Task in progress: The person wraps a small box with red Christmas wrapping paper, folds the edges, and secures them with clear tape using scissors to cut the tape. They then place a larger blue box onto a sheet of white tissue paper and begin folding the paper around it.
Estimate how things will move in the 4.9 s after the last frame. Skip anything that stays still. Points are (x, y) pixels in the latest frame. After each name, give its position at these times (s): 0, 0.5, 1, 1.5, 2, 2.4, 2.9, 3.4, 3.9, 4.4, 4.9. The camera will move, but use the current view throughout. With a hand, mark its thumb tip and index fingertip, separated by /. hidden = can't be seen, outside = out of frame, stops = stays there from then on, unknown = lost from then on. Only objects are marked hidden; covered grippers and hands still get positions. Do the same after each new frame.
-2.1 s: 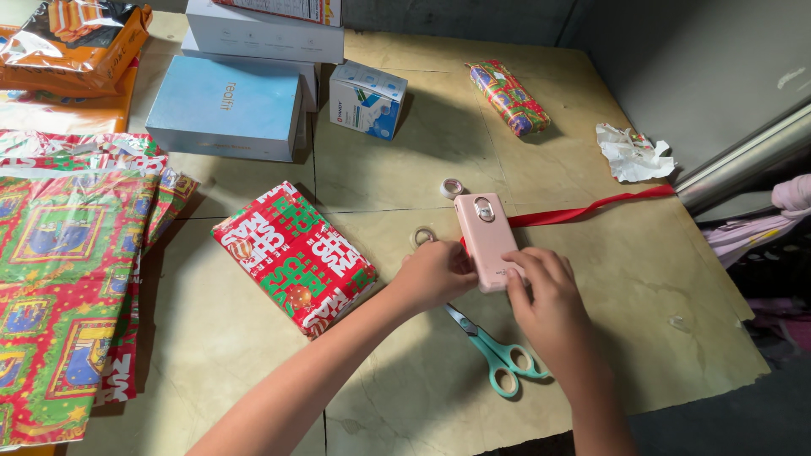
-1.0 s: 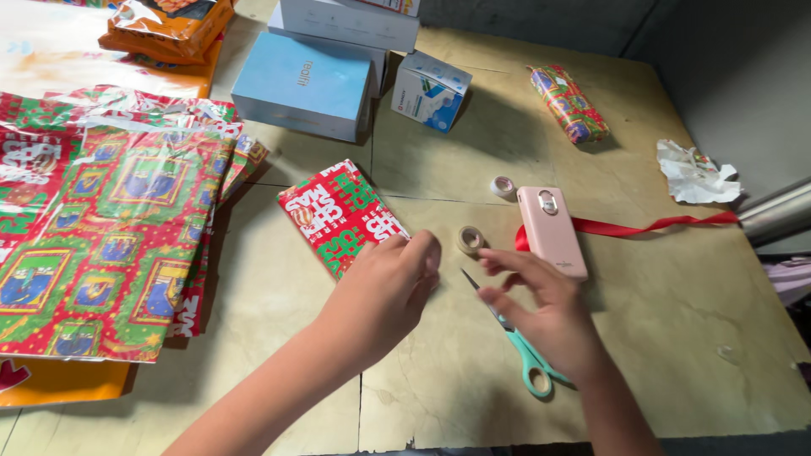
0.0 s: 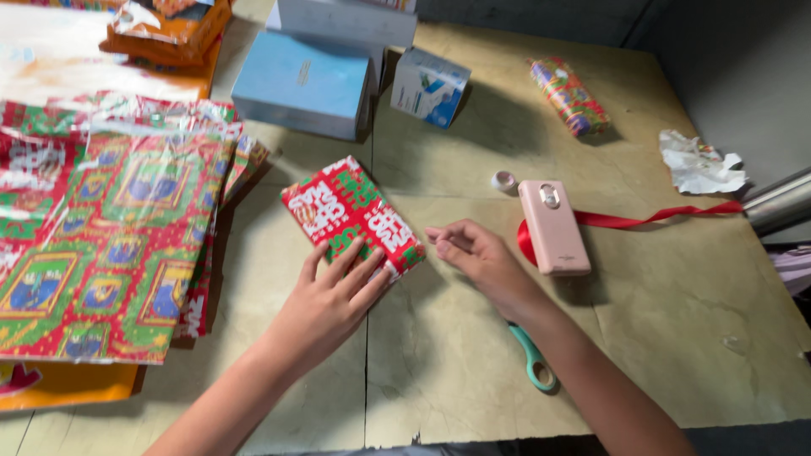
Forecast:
small box wrapped in red Merry Christmas paper: (352, 223) (356, 225) (353, 223) (351, 222) (351, 220) (350, 220) (352, 219) (351, 219) (378, 249) (398, 240) (664, 268)
left hand: (363, 308)/(385, 268) (361, 308)/(382, 287) (370, 303)/(381, 284) (369, 303)/(380, 283) (369, 302)/(382, 282) (369, 302)/(381, 282) (375, 300)/(393, 269) (375, 300)/(388, 267) (384, 261)/(342, 207) (441, 265)/(418, 178) (656, 342)/(730, 269)
right hand: (441, 246)/(439, 246) (437, 277)/(442, 270) (415, 293)/(415, 278) (412, 282)/(401, 264) (402, 272)/(401, 259) (398, 274)/(397, 259) (405, 239)/(389, 226) (413, 266)/(404, 234) (433, 283)/(418, 245) (546, 249)/(559, 222) (498, 383)/(519, 348)

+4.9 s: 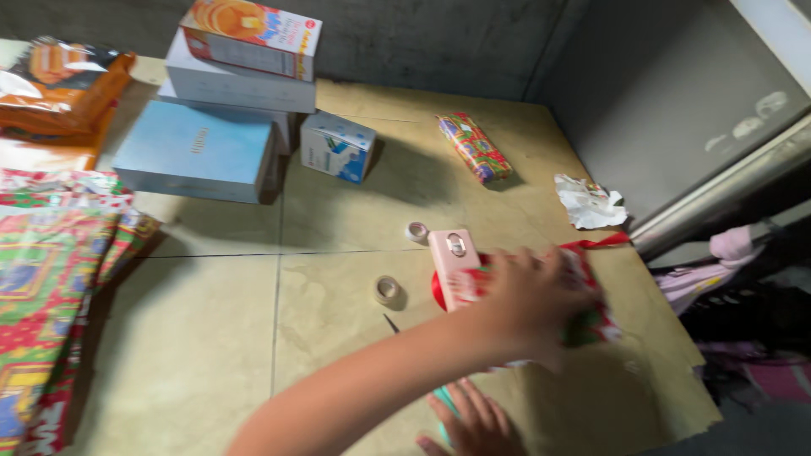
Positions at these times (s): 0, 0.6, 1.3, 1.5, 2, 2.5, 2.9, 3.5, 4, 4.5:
small box wrapped in red Merry Christmas paper: (532, 304) (602, 297) (440, 329) stops
light blue realfit box: (199, 149) (199, 149) (199, 149) (199, 149) (199, 149) (199, 149) (172, 144) (197, 145) (264, 134) (361, 139)
green and red patterned wrapping sheet with white back: (32, 317) (32, 317) (32, 317) (32, 317) (32, 317) (32, 317) (32, 317) outside outside outside
left hand: (548, 371)/(596, 294) (608, 353)/(640, 309) (569, 404)/(592, 386) (519, 398)/(559, 362) (187, 220)/(172, 170) (110, 188)/(90, 190) (174, 223)/(131, 207) outside outside outside
right hand: (420, 436)/(435, 396) (423, 425)/(436, 388) (610, 343)/(616, 336) (594, 329)/(601, 324) (575, 292)/(586, 290) (342, 242)/(340, 241) (220, 159)/(220, 192) (222, 158)/(232, 164) (304, 152)/(302, 155) (410, 173)/(402, 170)

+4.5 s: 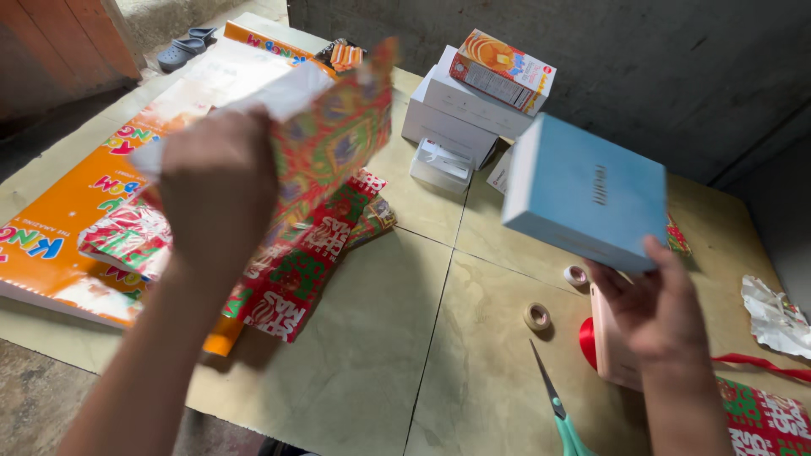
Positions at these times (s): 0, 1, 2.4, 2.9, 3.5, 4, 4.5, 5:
light blue realfit box: (589, 193) (462, 319) (449, 321) (449, 317) (449, 319) (451, 319) (452, 316) (444, 302)
green and red patterned wrapping sheet with white back: (298, 139) (436, 333) (433, 351) (436, 343) (434, 360) (433, 367) (435, 366) (437, 361)
left hand: (256, 124)/(251, 139) (400, 410)/(405, 393) (381, 250)/(369, 250) (387, 239)/(385, 214) (451, 270)/(465, 248) (444, 294)/(449, 282) (421, 300)/(436, 286) (367, 268)/(399, 249)
right hand: (652, 243)/(632, 235) (523, 343)/(502, 342) (494, 355)/(516, 319) (475, 373)/(485, 324) (465, 374)/(484, 327) (468, 356)/(490, 310) (476, 353)/(495, 311) (478, 353)/(490, 317)

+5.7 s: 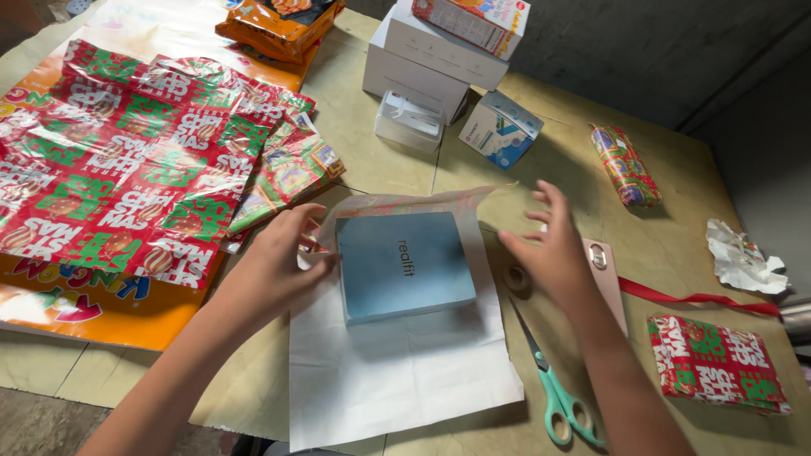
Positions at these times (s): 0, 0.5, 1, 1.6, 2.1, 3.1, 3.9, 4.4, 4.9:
light blue realfit box: (405, 266) (405, 266) (405, 266) (410, 267) (412, 261) (411, 228) (423, 237) (421, 261) (416, 293)
green and red patterned wrapping sheet with white back: (403, 329) (406, 328) (405, 337) (408, 333) (409, 318) (401, 274) (415, 285) (412, 310) (409, 330)
left hand: (335, 261)/(320, 209) (329, 244)/(321, 236) (346, 276)/(320, 216) (369, 330)/(344, 220) (390, 319)/(396, 270) (383, 287)/(361, 204) (388, 313)/(361, 217) (373, 345)/(358, 237) (375, 377)/(354, 254)
right hand: (504, 233)/(540, 183) (474, 214)/(477, 214) (495, 255)/(475, 241) (466, 229)/(468, 209) (470, 220)/(471, 209) (426, 281)/(429, 231) (437, 295)/(439, 235) (441, 322)/(441, 260) (453, 359)/(435, 290)

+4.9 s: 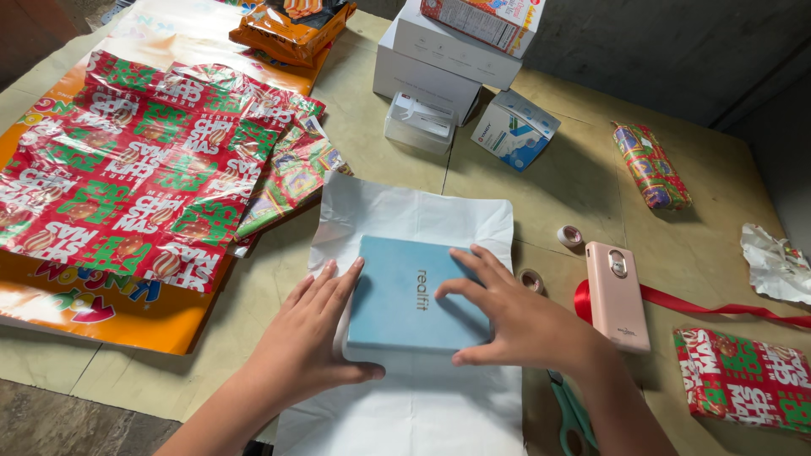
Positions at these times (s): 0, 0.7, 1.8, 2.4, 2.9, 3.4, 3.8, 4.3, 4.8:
light blue realfit box: (421, 296) (436, 292) (432, 284) (436, 265) stops
green and red patterned wrapping sheet with white back: (408, 336) (426, 310) stops
tan roll of clear tape: (530, 281) (530, 281) (530, 281) (569, 244) (502, 302) (490, 309) (499, 350) (538, 386) hidden
left hand: (379, 380)/(359, 256) (392, 353)/(394, 238) (386, 337)/(400, 258) (436, 328)/(446, 231) (493, 309)/(507, 286) (477, 306)/(476, 291) (476, 300)/(470, 291) (503, 295)/(502, 283) (597, 335)/(581, 324)
right hand: (458, 365)/(441, 294) (532, 325)/(557, 310) (575, 363)/(585, 351) (566, 273)/(577, 258) (520, 314)/(512, 301) (506, 321)/(504, 308) (545, 404)/(509, 356) (565, 423)/(551, 396) (587, 366)/(612, 339)

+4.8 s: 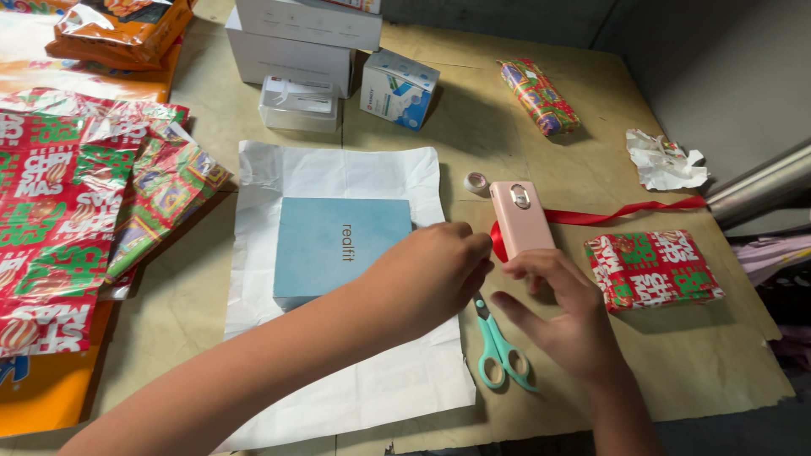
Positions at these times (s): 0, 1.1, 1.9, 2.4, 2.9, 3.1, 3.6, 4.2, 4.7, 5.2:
tan roll of clear tape: hidden (469, 262) (454, 260) (461, 249) (460, 254) (456, 254) (444, 252) hidden hidden hidden
left hand: (491, 269)/(477, 263) (503, 275)/(481, 238) (466, 277)/(465, 250) (463, 281)/(473, 237) (458, 277)/(469, 238) (463, 277)/(466, 236) (455, 273)/(461, 240) (433, 259)/(447, 240) (440, 263)/(450, 260) (436, 264)/(450, 262)
right hand: (498, 299)/(512, 268) (531, 221)/(543, 212) (560, 228)/(559, 221) (497, 271)/(486, 254) (473, 266)/(442, 260) (495, 257)/(476, 260) (510, 250)/(495, 246) (535, 239)/(533, 236) (525, 244)/(529, 241) (509, 382)/(527, 364)

